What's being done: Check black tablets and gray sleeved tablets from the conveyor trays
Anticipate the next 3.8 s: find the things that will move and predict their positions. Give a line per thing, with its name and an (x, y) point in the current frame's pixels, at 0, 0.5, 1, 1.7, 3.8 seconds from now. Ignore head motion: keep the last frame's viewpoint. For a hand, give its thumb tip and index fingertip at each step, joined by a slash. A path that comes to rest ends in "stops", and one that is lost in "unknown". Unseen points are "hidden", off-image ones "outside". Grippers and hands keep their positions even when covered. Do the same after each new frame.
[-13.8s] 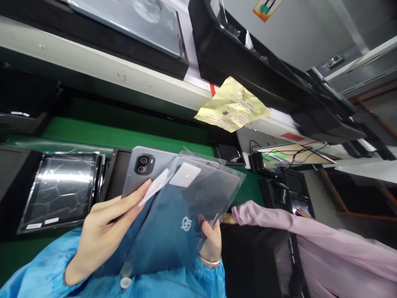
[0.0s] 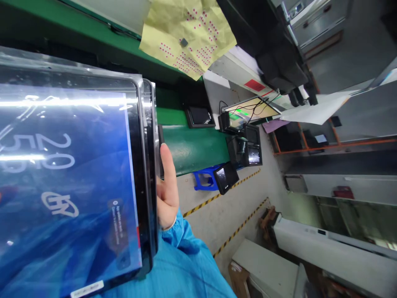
gray tablet in clear sleeve: hidden hidden (69, 172) (85, 161) hidden
gray tablet in clear sleeve: (148, 174) (148, 173) (135, 154) (147, 154) hidden
black two-slot foam tray: hidden hidden (118, 100) (118, 100) (118, 149)
gray tablet in clear sleeve: hidden hidden (93, 73) (93, 73) (85, 107)
gray tablet in clear sleeve: hidden hidden (139, 87) (139, 87) (147, 115)
right hand: (134, 193)/(147, 149) (144, 194)/(149, 145) (146, 148)/(150, 131) (161, 149)/(161, 140) (166, 151)/(167, 156)

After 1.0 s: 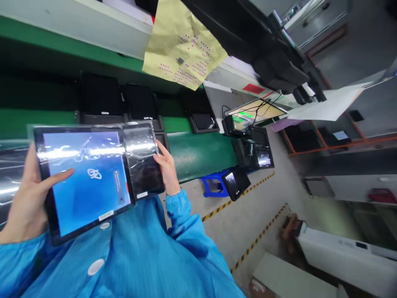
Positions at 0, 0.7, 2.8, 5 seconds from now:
gray tablet in clear sleeve: (86, 180) (98, 170) hidden hidden
gray tablet in clear sleeve: (143, 161) (153, 162) hidden hidden
black two-slot foam tray: (122, 114) (122, 114) (128, 154) outside
gray tablet in clear sleeve: (100, 95) (100, 95) (99, 123) (58, 162)
gray tablet in clear sleeve: (141, 102) (141, 102) (152, 126) (147, 174)
left hand: (81, 170)/(45, 141) (92, 157)/(80, 147) (73, 171)/(65, 178) (12, 161)/(13, 150)
right hand: (153, 155)/(155, 140) (167, 156)/(167, 148) (171, 158)/(173, 163) (166, 166)/(168, 158)

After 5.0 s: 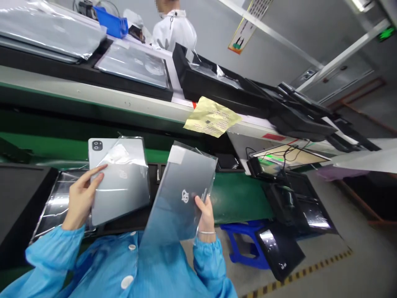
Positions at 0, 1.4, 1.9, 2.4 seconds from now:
gray tablet in clear sleeve: (120, 178) (123, 190) (114, 197) (114, 200)
gray tablet in clear sleeve: (181, 197) hidden hidden (167, 221)
left hand: (104, 173)/(103, 166) (119, 211)/(129, 203) (107, 213)/(123, 208) (108, 210)/(121, 208)

